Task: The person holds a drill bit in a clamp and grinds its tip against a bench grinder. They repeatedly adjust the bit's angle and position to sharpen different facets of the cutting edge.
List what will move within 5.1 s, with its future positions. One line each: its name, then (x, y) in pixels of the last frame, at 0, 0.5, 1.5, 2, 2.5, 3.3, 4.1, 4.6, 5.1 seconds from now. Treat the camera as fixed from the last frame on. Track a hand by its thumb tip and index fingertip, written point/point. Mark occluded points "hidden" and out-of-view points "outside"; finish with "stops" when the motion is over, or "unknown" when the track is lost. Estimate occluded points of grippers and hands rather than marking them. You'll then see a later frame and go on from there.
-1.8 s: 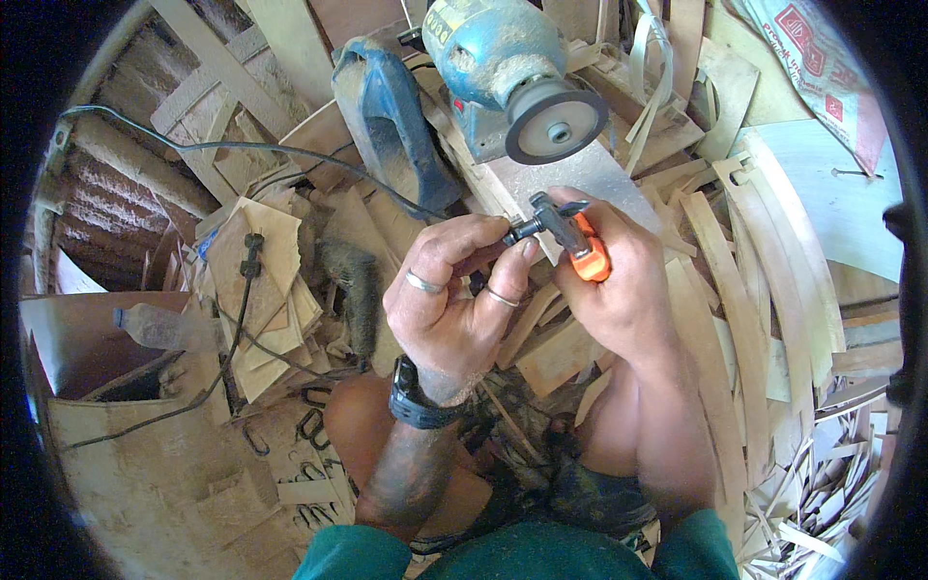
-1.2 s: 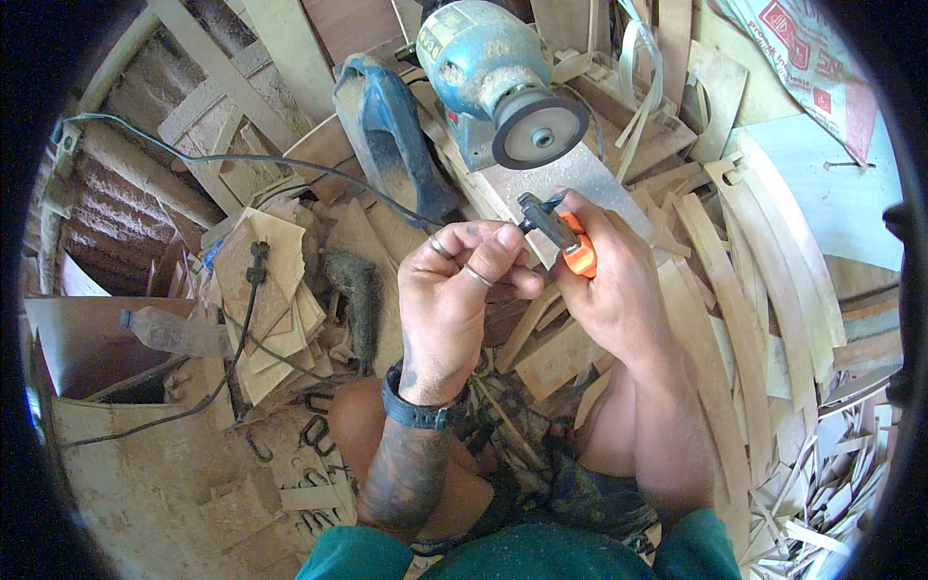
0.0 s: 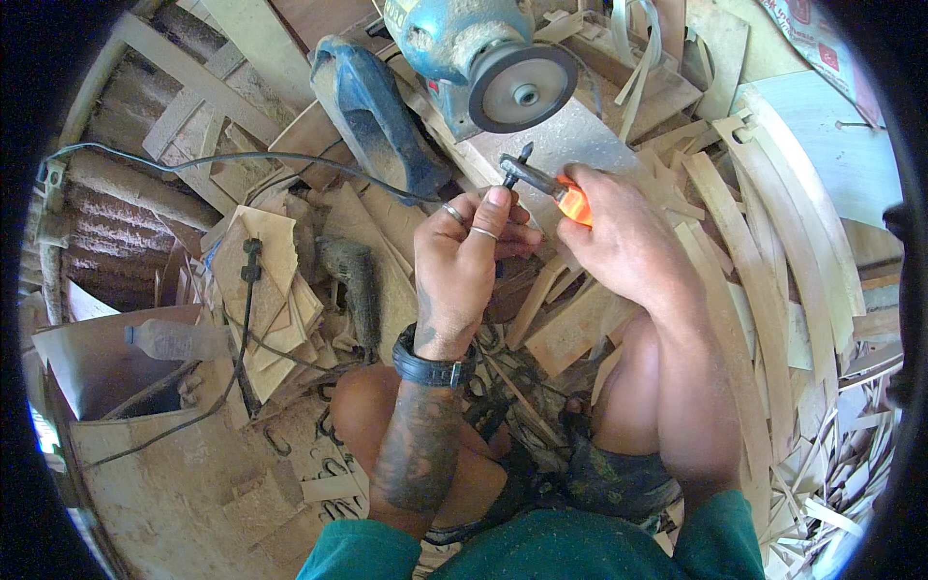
orange-handled pliers: (560, 191) (547, 179) (539, 175) (538, 171) (536, 173) (539, 175) (543, 171) stops
dark metal drill bit: (516, 167) (505, 160) (503, 156) (502, 152) (500, 153) (507, 150) (512, 148) stops
left hand: (497, 189)/(515, 209) (481, 178)/(510, 196) (477, 174)/(504, 184) (490, 171)/(503, 183) (489, 170)/(504, 186) (486, 166)/(510, 188) (495, 168)/(518, 194) (494, 168)/(517, 196) (501, 171)/(516, 194)
right hand: (569, 216)/(574, 188) (557, 204)/(570, 186) (547, 199)/(557, 178) (547, 195)/(558, 181) (545, 193)/(556, 179) (547, 200)/(563, 193) (552, 196)/(573, 189) stops

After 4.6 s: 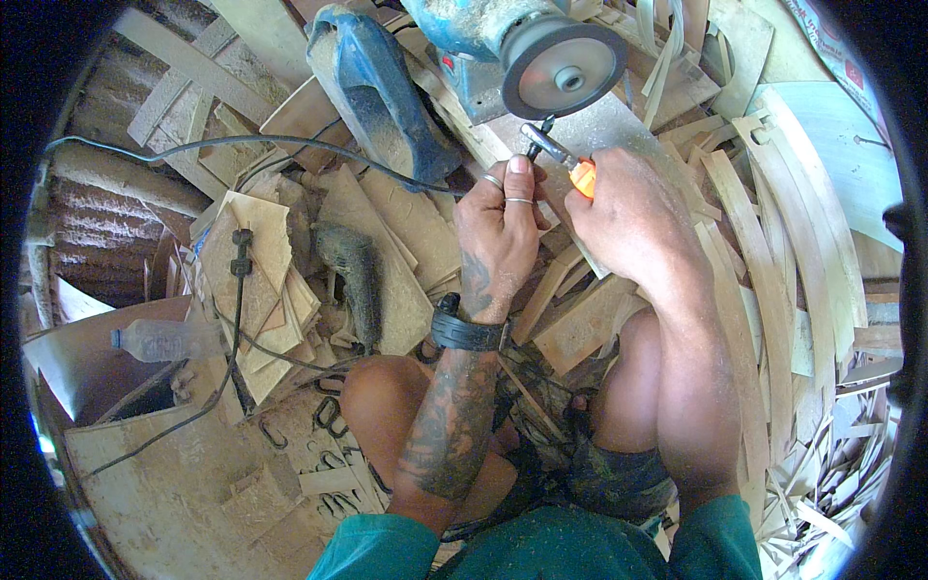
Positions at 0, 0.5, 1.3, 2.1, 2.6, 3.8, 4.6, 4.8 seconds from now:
orange-handled pliers: (571, 165) (576, 169) (573, 166) (575, 165) (573, 162) (596, 181) (567, 167) (571, 165)
dark metal drill bit: (539, 138) (542, 141) (540, 140) (542, 138) (539, 139) (558, 153) (531, 143) (534, 139)
left hand: (518, 158)/(540, 189) (527, 162)/(540, 188) (529, 162)/(541, 181) (531, 163)/(541, 184) (528, 163)/(531, 175) (541, 175)/(560, 188) (518, 165)/(524, 165) (520, 165)/(528, 168)
right hand: (582, 193)/(602, 185) (585, 200)/(602, 190) (582, 193)/(596, 178) (581, 190)/(598, 178) (581, 187)/(595, 179) (602, 203)/(612, 183) (575, 188)/(588, 177) (577, 190)/(590, 179)

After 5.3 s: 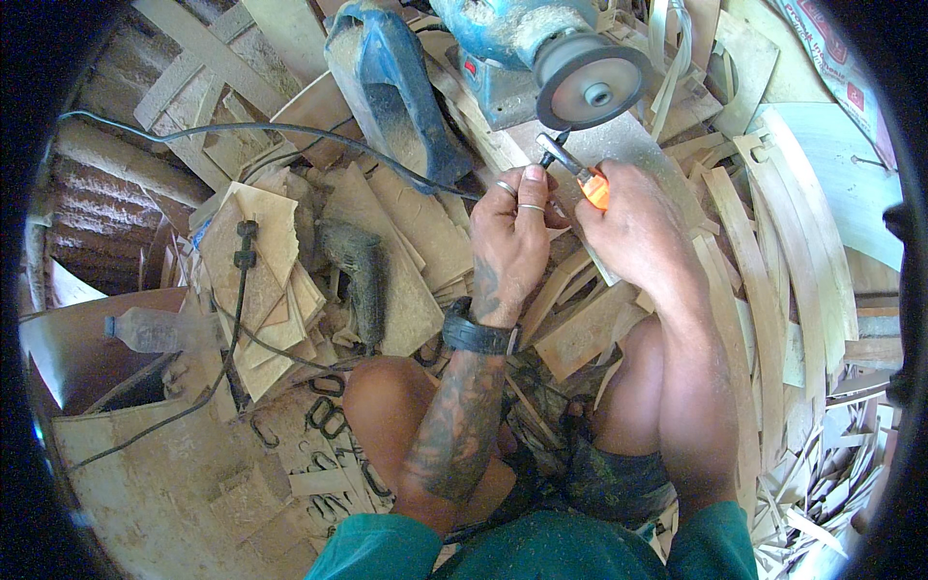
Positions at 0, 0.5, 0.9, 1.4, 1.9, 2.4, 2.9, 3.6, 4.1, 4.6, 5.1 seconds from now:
orange-handled pliers: (584, 177) (586, 176) (585, 173) (582, 176) (600, 199) (591, 192) (577, 179) stops
dark metal drill bit: (554, 149) (556, 149) (554, 147) (553, 149) (568, 169) (559, 163) (546, 151) (548, 148) stops
left hand: (536, 166)/(553, 188) (539, 165)/(556, 188) (538, 166)/(555, 189) (535, 166)/(554, 185) (548, 189)/(553, 190) (542, 189)/(532, 166) (519, 171)/(524, 167) (519, 169)/(524, 175) (522, 169)/(528, 175) (523, 166)/(530, 170) (524, 162)/(531, 167)
right hand: (593, 199)/(605, 191) (594, 199)/(607, 189) (593, 200)/(608, 194) (590, 204)/(605, 196) (608, 224)/(621, 210) (595, 219)/(609, 211) (580, 203)/(596, 203) (581, 201)/(595, 198) stops

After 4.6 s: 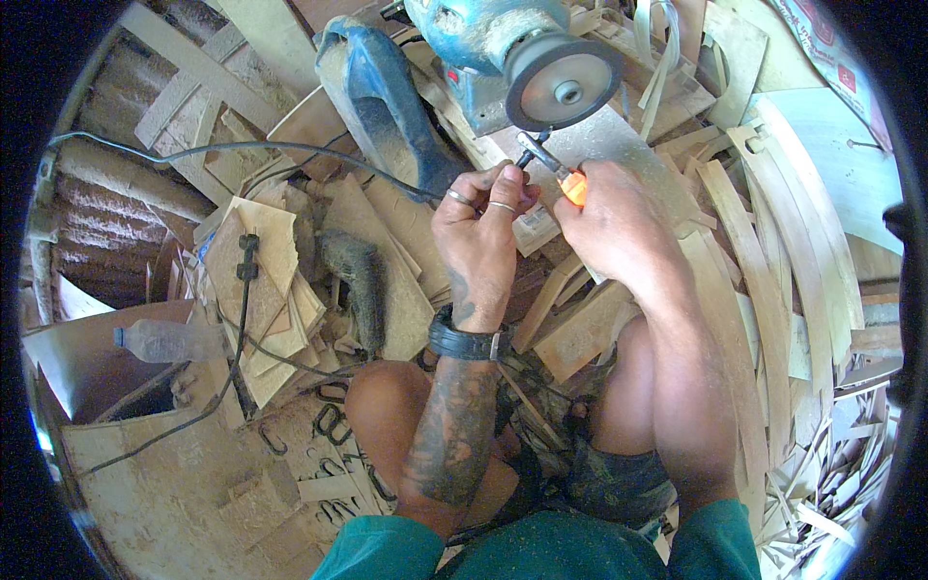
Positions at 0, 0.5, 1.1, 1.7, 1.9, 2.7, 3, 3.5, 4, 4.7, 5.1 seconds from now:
left hand: (507, 170)/(514, 173) (507, 167)/(515, 171) (532, 178)/(528, 176) (522, 170)/(520, 169) stops
right hand: (570, 201)/(585, 196) (568, 198)/(588, 194) (582, 206)/(599, 200) (576, 198)/(594, 186) (575, 198)/(593, 186) (576, 196)/(592, 185) (576, 195)/(591, 185) (577, 192)/(590, 179) stops

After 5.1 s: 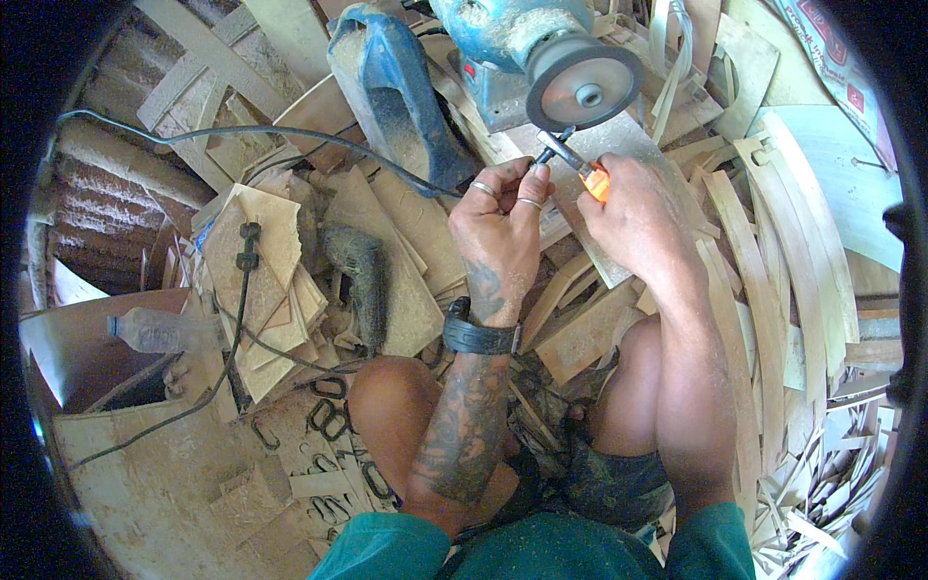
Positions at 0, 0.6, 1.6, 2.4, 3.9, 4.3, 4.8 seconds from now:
orange-handled pliers: (587, 173) (587, 172) (586, 173) (585, 175) (598, 206) (587, 197) (582, 192)
dark metal drill bit: (555, 146) (555, 148) (553, 149) (550, 153) (564, 179) (551, 169) (549, 162)
left hand: (539, 170)/(534, 167) (540, 172)/(537, 172) (540, 176)/(535, 177) (541, 179)/(533, 177) (534, 194)/(548, 199) (524, 183)/(544, 202) (520, 177)/(540, 196)
right hand: (592, 192)/(604, 182) (594, 193)/(605, 181) (591, 190)/(604, 183) (588, 195)/(600, 182) (605, 226)/(615, 203) (595, 220)/(605, 199) (590, 215)/(601, 193)

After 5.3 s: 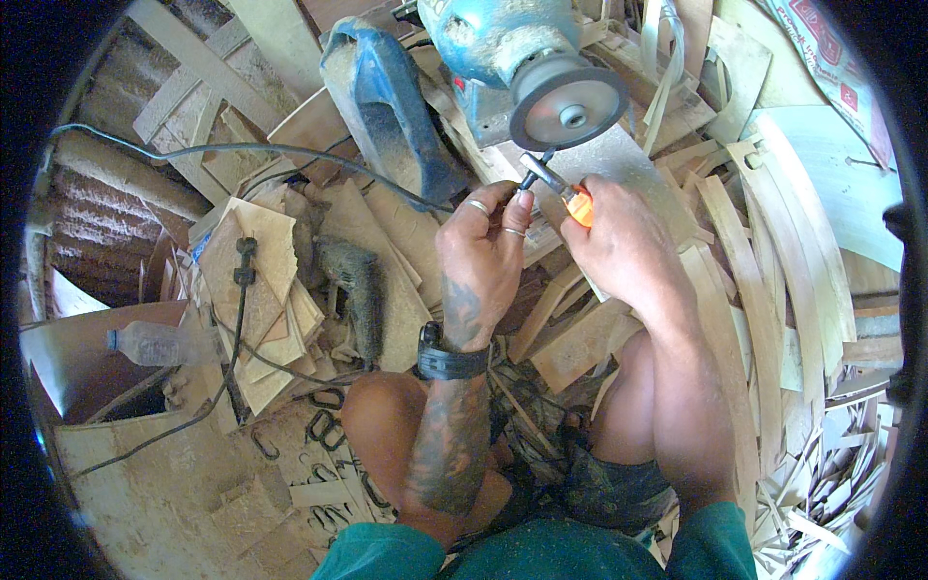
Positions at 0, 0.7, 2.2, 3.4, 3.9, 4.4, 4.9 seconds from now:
orange-handled pliers: (568, 194) (568, 193) (568, 189) (570, 188) (577, 219) (590, 227) (604, 230)
dark metal drill bit: (536, 170) (532, 170) (535, 166) (536, 163) (538, 194) (551, 199) (566, 202)
left hand: (527, 196)/(517, 195) (527, 190)/(509, 186) (525, 184)/(512, 184) (528, 185)/(514, 189) (531, 219)/(511, 204) (529, 222)/(518, 216) (524, 222)/(555, 246)
right hand: (575, 216)/(589, 209) (573, 212)/(588, 207) (574, 209)/(591, 206) (575, 207)/(590, 206) (582, 239)/(594, 225) (595, 248)/(600, 215) (605, 252)/(616, 205)

